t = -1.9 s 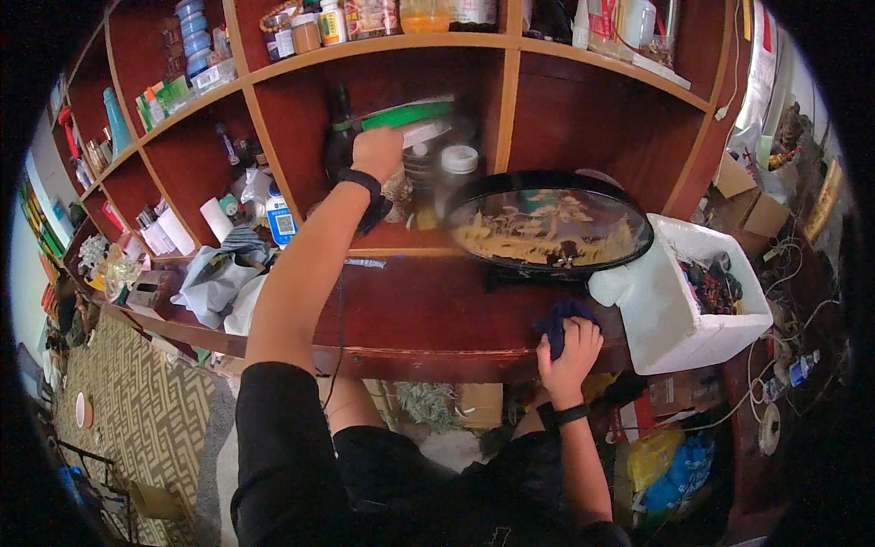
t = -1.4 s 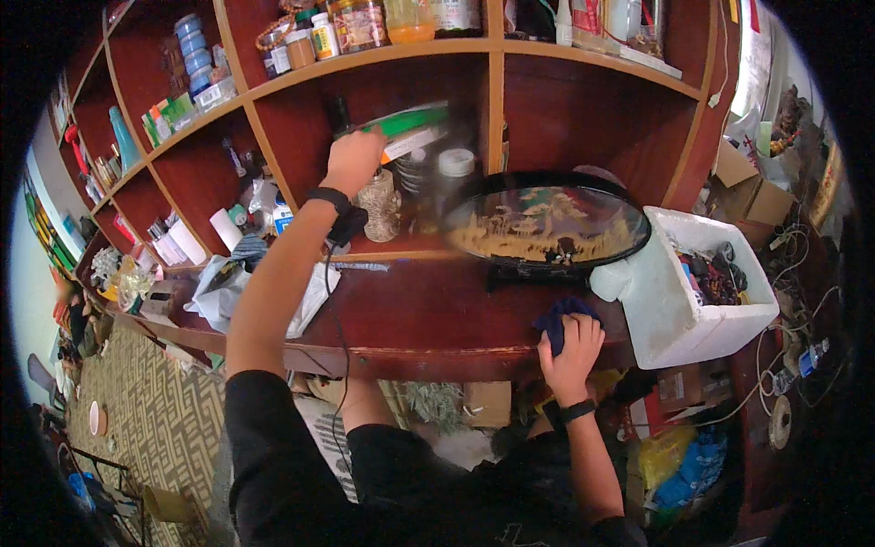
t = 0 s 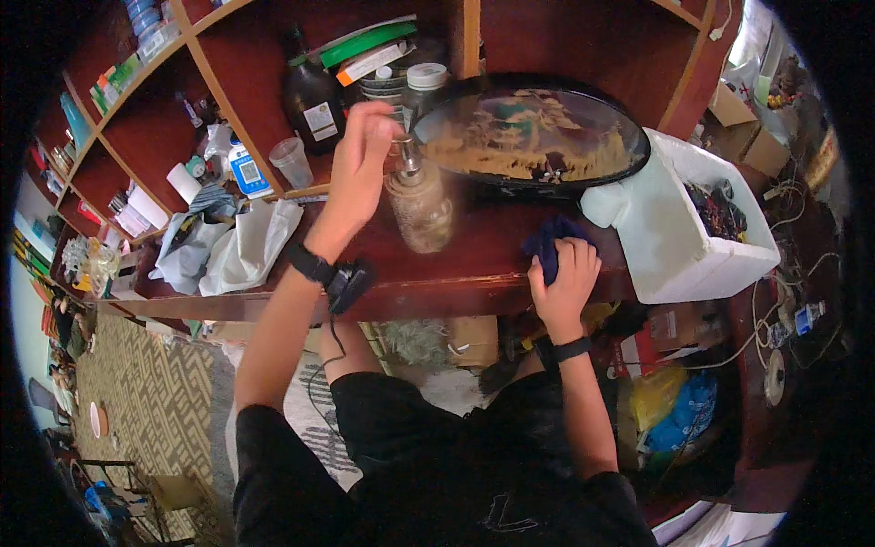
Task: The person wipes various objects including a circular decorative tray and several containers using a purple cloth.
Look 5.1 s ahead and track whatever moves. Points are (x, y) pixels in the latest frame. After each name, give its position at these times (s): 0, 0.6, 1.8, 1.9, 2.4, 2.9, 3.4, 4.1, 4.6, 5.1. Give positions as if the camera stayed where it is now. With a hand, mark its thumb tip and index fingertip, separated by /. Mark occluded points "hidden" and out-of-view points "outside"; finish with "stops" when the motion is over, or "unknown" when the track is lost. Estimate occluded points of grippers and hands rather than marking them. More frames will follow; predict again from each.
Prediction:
purple cloth: (551, 242) (572, 240) (426, 200) (429, 201) (506, 242) (532, 232) (462, 219) (480, 220) (520, 200) (409, 160)
beige pump dispenser: (420, 205) (428, 207) (411, 200) (412, 201) (412, 207) (427, 213) (423, 212) (437, 210) (439, 207) (435, 216)
left hand: (394, 125)/(393, 116) (453, 211)/(423, 177) (432, 213)/(403, 189) (432, 211)/(403, 190) (444, 214)/(404, 195) (442, 243)/(427, 182) (449, 246)/(429, 192) (453, 245)/(434, 185) (463, 240)/(427, 185) (462, 237)/(420, 181)
right hand: (537, 260)/(555, 241) (576, 227)/(578, 219) (405, 231)/(424, 176) (410, 228)/(430, 176) (580, 208)/(521, 186) (611, 225)/(546, 172) (455, 199)/(452, 186) (474, 187)/(476, 169) (525, 172)/(545, 163) (397, 158)/(407, 134)

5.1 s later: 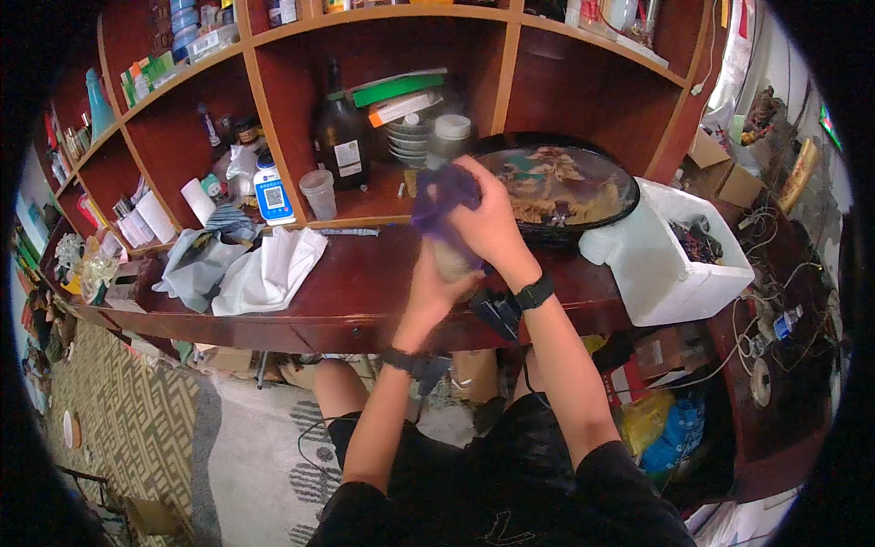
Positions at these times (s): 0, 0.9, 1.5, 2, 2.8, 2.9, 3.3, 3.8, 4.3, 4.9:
purple cloth: (444, 201) (453, 207) (508, 222) (486, 240) (473, 269) (472, 271) (463, 287) (473, 384) (473, 398) (488, 392)
beige pump dispenser: (454, 254) (448, 252) (457, 245) (461, 236) (452, 244) (448, 242) (441, 240) (522, 247) (555, 246) (555, 246)
left hand: (478, 273)/(441, 223) (473, 270)/(436, 225) (476, 266)/(442, 227) (467, 278)/(442, 229) (466, 269)/(433, 228) (463, 267)/(428, 227) (455, 264)/(423, 233) (535, 277)/(504, 229) (512, 271)/(502, 248) (356, 199)/(359, 188)
right hand: (435, 198)/(443, 178) (461, 210)/(451, 174) (513, 222)/(512, 199) (449, 260)/(484, 206) (462, 279)/(473, 253) (461, 280)/(473, 257) (454, 296)/(462, 276) (461, 393)/(469, 374) (468, 406)/(470, 399) (484, 390)/(483, 382)

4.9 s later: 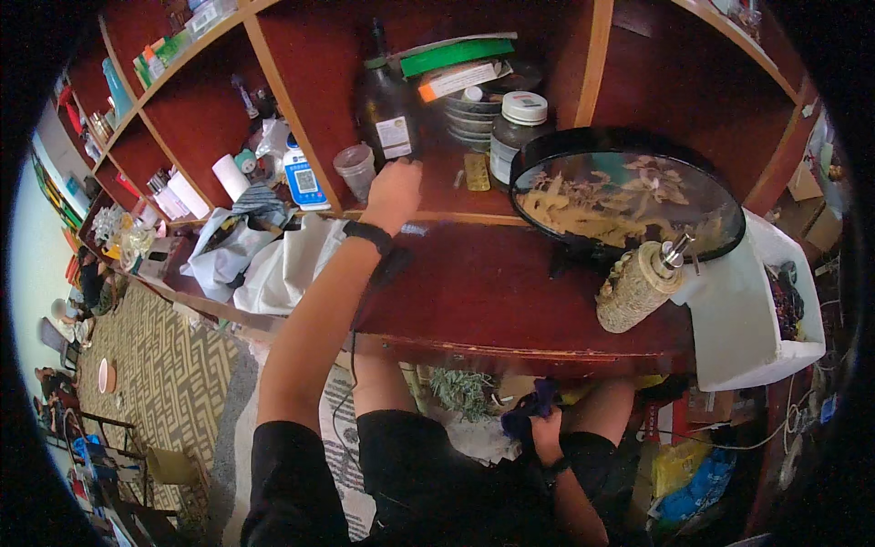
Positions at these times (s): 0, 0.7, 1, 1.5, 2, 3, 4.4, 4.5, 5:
purple cloth: (530, 410) (526, 424) (538, 423) (535, 396) (527, 415) (547, 310) (598, 346) (602, 353) (590, 310)
small shiny metal piece: (412, 161) (487, 267) (475, 327) (503, 399) hidden hidden (545, 260) stops
left hand: (412, 180)/(417, 167) (479, 270)/(493, 256) (466, 337)/(477, 316) (490, 411)/(494, 395) (479, 441)/(488, 416) (472, 457)/(478, 456) (468, 471)/(468, 472) (466, 470)/(466, 471) (468, 439)/(465, 439)
right hand: (527, 407)/(528, 399) (521, 432)/(525, 409) (598, 426)/(544, 393) (524, 427)/(513, 389) (513, 419)/(526, 395) (540, 331)/(562, 296) (642, 357)/(666, 342) (649, 365)/(669, 350) (635, 325)/(639, 321)

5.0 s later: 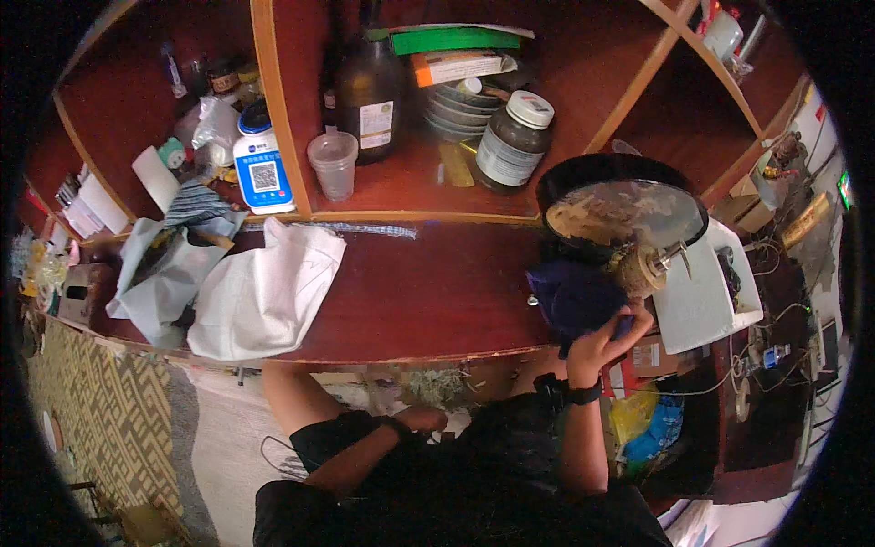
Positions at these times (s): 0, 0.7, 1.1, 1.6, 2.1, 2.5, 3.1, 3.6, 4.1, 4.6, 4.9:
purple cloth: (577, 301) (574, 297) (601, 377) (543, 420) (549, 425) (545, 422) (534, 424) (534, 414) (585, 427) (524, 415) (516, 403)
dark jar with white lid: (514, 142) (514, 142) (514, 142) (514, 142) (509, 137) (506, 140) (441, 169) (473, 293) (487, 266) stops
left hand: (441, 428)/(437, 428) (523, 322)/(523, 309) (524, 273)/(520, 268) (469, 167)/(468, 154) (509, 145)/(484, 103) (517, 142)/(491, 113) (460, 176)/(422, 118) (488, 339)/(463, 236) (478, 350)/(439, 290) (448, 426)/(452, 408) (396, 385)/(404, 367)
right hand: (619, 311)/(623, 307) (611, 303)/(614, 304) (648, 375)/(641, 368) (559, 408)/(565, 406) (566, 416)/(570, 416) (561, 415)/(566, 412) (555, 407)/(558, 407) (547, 413)/(555, 409) (594, 421)/(589, 415) (553, 417)/(581, 397) (591, 376)/(625, 354)

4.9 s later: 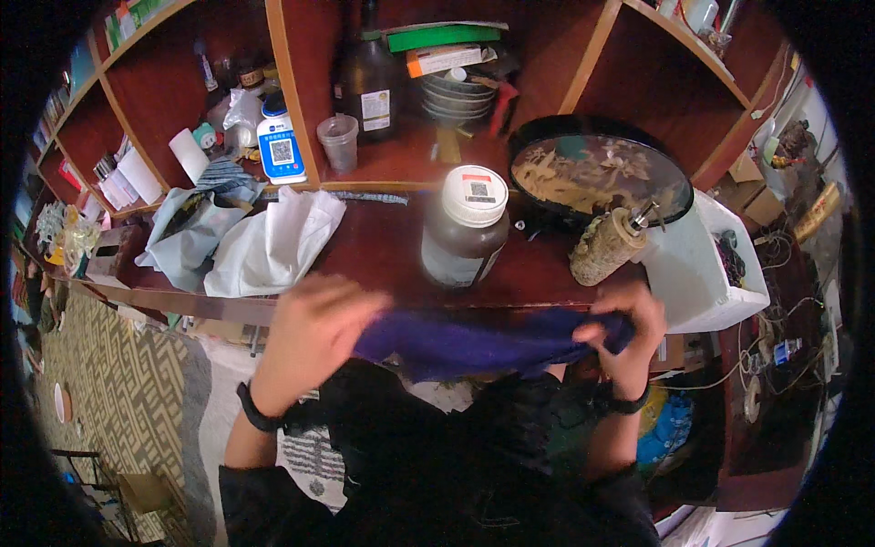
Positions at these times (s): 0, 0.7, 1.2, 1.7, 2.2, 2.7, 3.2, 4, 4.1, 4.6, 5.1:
purple cloth: (479, 342) (452, 274) (465, 256) (461, 259) (447, 252) (462, 244) (455, 253) (479, 299) (476, 301) (510, 292) (541, 313)
dark jar with white lid: (465, 228) (465, 228) (473, 201) (470, 209) (466, 218) (479, 209) (472, 214) (476, 219) (476, 219) (469, 219) (461, 223)
left hand: (370, 317)/(377, 300) (416, 268)/(408, 243) (469, 235)/(436, 174) (474, 214)/(449, 167) (478, 257)/(432, 189) (484, 240)/(450, 159) (480, 252)/(433, 195) (456, 276)/(419, 209) (463, 250)/(430, 183) (475, 202)/(467, 153) (475, 229)/(436, 159)
right hand: (559, 325)/(596, 304) (499, 277)/(507, 258) (472, 275)/(511, 206) (447, 259)/(508, 191) (453, 265)/(509, 197) (460, 263)/(519, 199) (448, 273)/(513, 214) (488, 317)/(493, 282) (485, 325)/(494, 283) (510, 333)/(503, 303) (581, 303)/(567, 260)

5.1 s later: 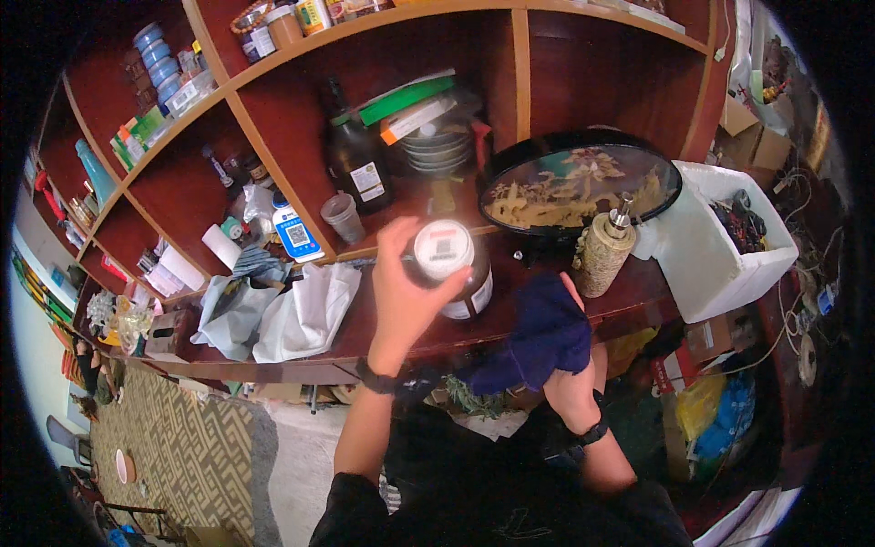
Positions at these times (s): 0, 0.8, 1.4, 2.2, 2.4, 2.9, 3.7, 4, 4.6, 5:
purple cloth: (540, 335) (481, 319) (498, 310) (480, 312) (482, 304) (502, 315) (516, 312) (511, 315) (514, 315) (541, 317)
dark jar with white lid: (451, 269) (470, 310) (475, 317) (472, 297) (469, 301) (497, 322) (490, 311) (495, 318) (498, 317) (512, 318)
left hand: (464, 272)/(413, 220) (490, 316)/(459, 281) (506, 333)/(453, 280) (491, 305)/(451, 266) (492, 316)/(451, 267) (522, 340)/(483, 288) (513, 331)/(459, 283) (526, 337)/(481, 289) (511, 320)/(483, 307) (531, 326)/(496, 314)
right hand: (574, 318)/(559, 279) (505, 289)/(473, 253) (511, 328)/(487, 267) (487, 307)/(478, 255) (483, 316)/(474, 257) (501, 339)/(499, 283) (511, 330)/(512, 265) (511, 339)/(491, 261) (520, 279)/(517, 261) (533, 309)/(539, 271)

